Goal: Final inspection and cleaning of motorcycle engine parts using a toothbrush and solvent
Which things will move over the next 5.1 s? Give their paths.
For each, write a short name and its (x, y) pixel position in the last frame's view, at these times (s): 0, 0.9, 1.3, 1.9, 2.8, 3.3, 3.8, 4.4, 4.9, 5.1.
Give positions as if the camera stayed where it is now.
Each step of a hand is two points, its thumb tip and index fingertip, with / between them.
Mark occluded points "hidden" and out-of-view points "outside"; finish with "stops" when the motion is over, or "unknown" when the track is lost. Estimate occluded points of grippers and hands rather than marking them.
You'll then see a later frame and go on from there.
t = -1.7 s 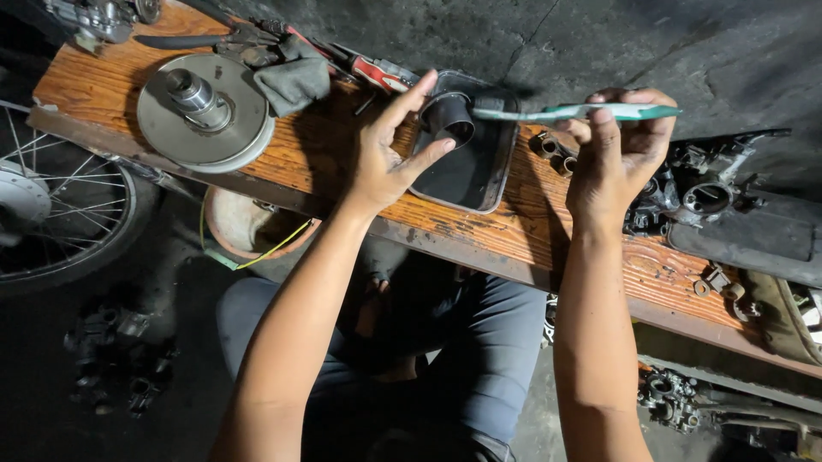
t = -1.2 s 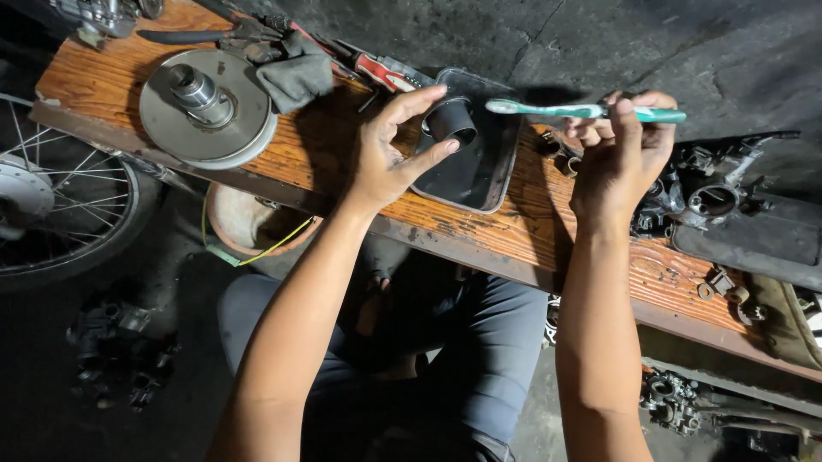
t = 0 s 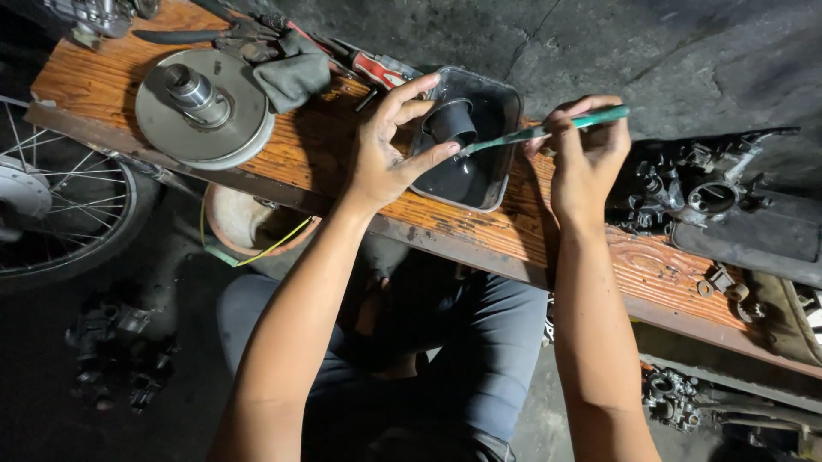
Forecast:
green and white toothbrush: (542, 131) (571, 116) (565, 124) (569, 115) (576, 121) (567, 120) (550, 118) (567, 123) (557, 121) (548, 123)
left hand: (456, 156)/(433, 81) (455, 156)/(434, 80) (452, 152)/(429, 80) (456, 155)/(434, 85) (450, 147)/(439, 88) (458, 148)/(446, 102) (452, 148)/(439, 101) (453, 155)/(441, 123) (454, 160)/(452, 136) (451, 153)/(436, 94)
right hand: (557, 116)/(573, 110) (600, 109)/(620, 105) (589, 115)/(612, 110) (615, 108)/(622, 115) (620, 105)/(631, 113) (611, 96)/(613, 108) (600, 103)/(601, 106) (602, 104)/(616, 108) (608, 116)/(613, 113) (595, 113)/(607, 113)

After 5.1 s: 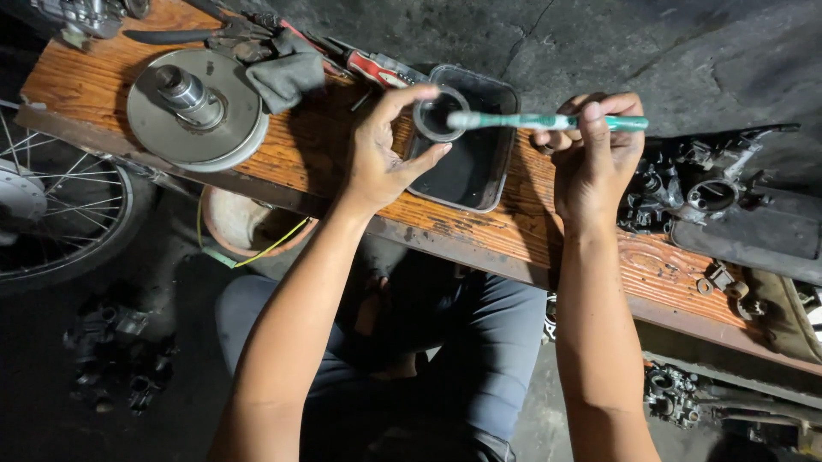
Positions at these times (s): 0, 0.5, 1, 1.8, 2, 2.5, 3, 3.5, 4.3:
green and white toothbrush: (547, 121) (543, 109) (515, 116) (552, 106) (565, 119) (564, 122) (543, 127) stops
dark flanged metal sleeve: (441, 114) (446, 120) (447, 122) (446, 121) (441, 121) (444, 122) (440, 131) (436, 138) (447, 118)
left hand: (449, 152)/(433, 92) (452, 154)/(426, 79) (453, 157)/(430, 76) (448, 156)/(436, 90) (447, 156)/(437, 90) (446, 157)/(440, 97) (439, 134)/(446, 101) (419, 126)/(437, 115) (457, 149)/(450, 103)
right hand: (595, 110)/(606, 110) (596, 106)/(599, 106) (566, 114)/(565, 106) (604, 104)/(604, 104) (609, 102)/(612, 109) (608, 109)/(615, 111) (585, 115)/(591, 118) stops

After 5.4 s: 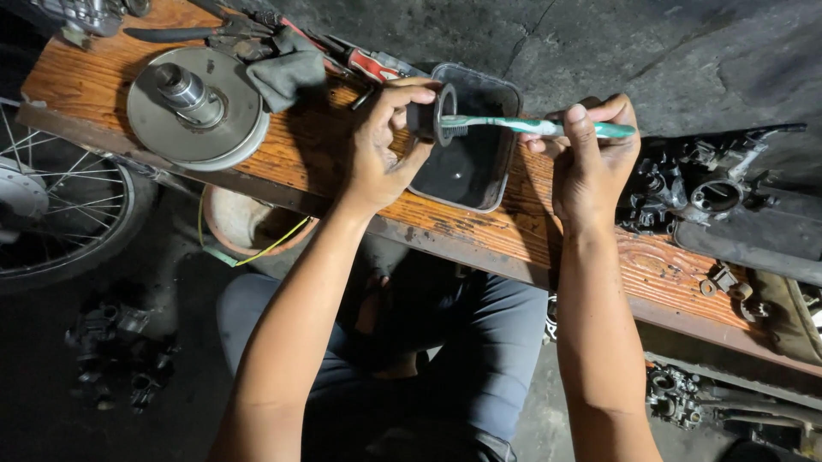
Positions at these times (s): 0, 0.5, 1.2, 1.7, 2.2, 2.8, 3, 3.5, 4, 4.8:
green and white toothbrush: (536, 126) (524, 126) (532, 140) (554, 122) (540, 124) (556, 125) (519, 122) (559, 135) (526, 141) (486, 147)
dark flanged metal sleeve: (432, 114) (435, 115) (437, 115) (433, 120) (435, 118) (439, 122) (437, 124) (434, 121) (433, 122) (449, 125)
left hand: (438, 148)/(432, 98) (441, 149)/(437, 114) (443, 146)/(430, 82) (452, 152)/(424, 106) (453, 154)/(421, 102) (458, 161)/(418, 92) (455, 162)/(418, 93) (452, 158)/(417, 90) (453, 159)/(431, 102) (455, 169)/(441, 89)
right hand: (577, 114)/(595, 124) (557, 121)/(576, 124) (553, 113)/(569, 119) (609, 119)/(604, 116) (581, 123)/(577, 128) (596, 123)/(598, 133) (554, 128)/(550, 123) (608, 128)/(605, 137) (549, 120)/(563, 113) (456, 151)/(470, 100)

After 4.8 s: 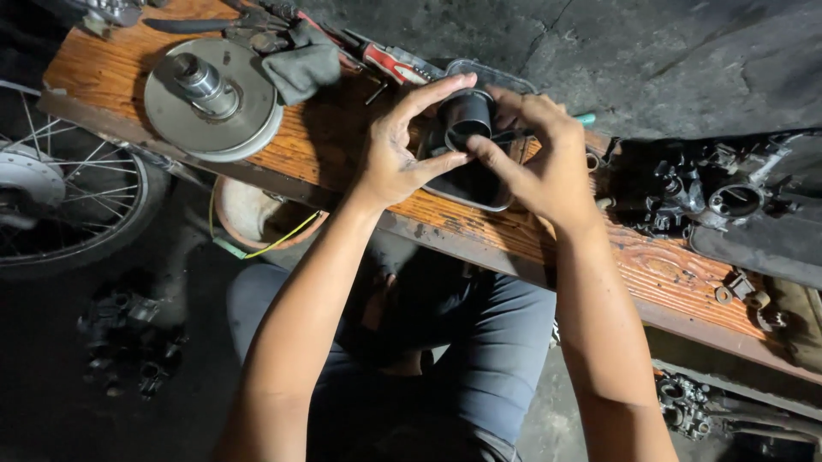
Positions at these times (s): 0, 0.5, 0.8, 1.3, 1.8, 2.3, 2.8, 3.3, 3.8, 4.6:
dark flanged metal sleeve: (466, 119) (494, 123) (483, 127) (455, 115) (294, 109) (272, 136) (257, 145) (278, 136) (315, 125) (332, 133)
grey cloth rag: (303, 67) (303, 67) (303, 67) (303, 67) (303, 67) (276, 68) (333, 17) (401, 68) (335, 118) (302, 151)
left hand: (471, 164)/(460, 82) (477, 167)/(462, 77) (478, 173)/(464, 71) (478, 165)/(454, 106) (308, 149)/(269, 109) (287, 164)/(259, 129) (272, 171)/(229, 148) (289, 161)/(252, 131) (306, 144)/(295, 95) (291, 103)/(342, 92)
right hand: (473, 145)/(489, 94) (501, 154)/(517, 113) (489, 156)/(506, 117) (456, 145)/(488, 109) (343, 147)/(304, 90) (299, 70)/(276, 52) outside (429, 20)/(413, 5) (346, 81)/(350, 68) (317, 161)/(320, 150)

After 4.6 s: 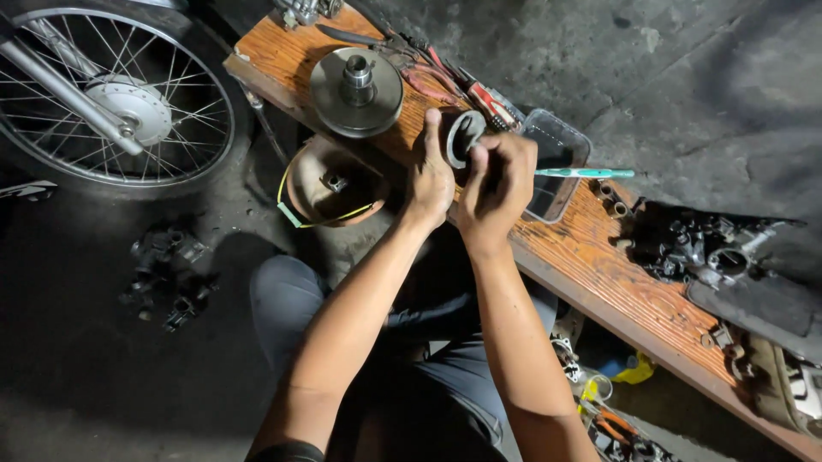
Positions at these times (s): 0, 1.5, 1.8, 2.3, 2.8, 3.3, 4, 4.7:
dark flanged metal sleeve: (452, 136) (445, 140) (452, 144) (469, 148) (459, 147) (452, 132) (439, 131) (441, 132)
grey cloth rag: (467, 135) (481, 166) (478, 162) (466, 175) (446, 177) (443, 165) (439, 151) (437, 151)
left hand: (441, 105)/(464, 110) (429, 106)/(440, 112) (450, 118)/(459, 118) (456, 138)/(471, 119) (453, 136)/(469, 107) (449, 118)/(457, 102) (427, 117)/(439, 100) (435, 125)/(438, 108)
right hand: (478, 143)/(481, 137) (486, 161)/(504, 164) (472, 167)/(476, 156) (456, 192)/(464, 159) (453, 178)/(453, 155) (445, 161)/(446, 139) (431, 156)/(431, 146) (433, 159)/(430, 151)

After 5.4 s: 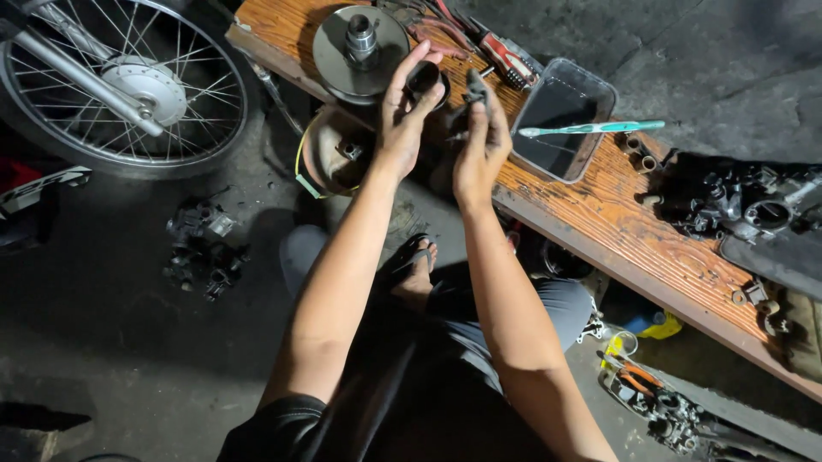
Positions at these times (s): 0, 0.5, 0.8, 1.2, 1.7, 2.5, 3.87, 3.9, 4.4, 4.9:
dark flanged metal sleeve: (428, 85) (431, 94) (437, 102) (427, 100) (421, 102) (433, 104) (430, 109) (427, 107) (463, 139) (512, 107)
grey cloth rag: (471, 100) (452, 96) (457, 98) (447, 103) (443, 110) (459, 113) (458, 113) (459, 113) (529, 94) (539, 88)
left hand: (442, 93)/(427, 47) (427, 94)/(433, 68) (427, 92)/(449, 70) (423, 95)/(427, 80) (408, 96)/(426, 70) (445, 110)/(434, 61) (443, 124)/(435, 77) (439, 122)/(432, 78) (494, 150)/(476, 103) (529, 117)/(546, 66)
right hand: (477, 109)/(478, 82) (448, 110)/(446, 93) (453, 113)/(455, 88) (444, 114)/(445, 95) (439, 118)/(441, 105) (454, 113)/(460, 98) (458, 115)/(460, 101) (458, 116)/(461, 101) (568, 56)/(567, 32) (567, 68)/(560, 61)

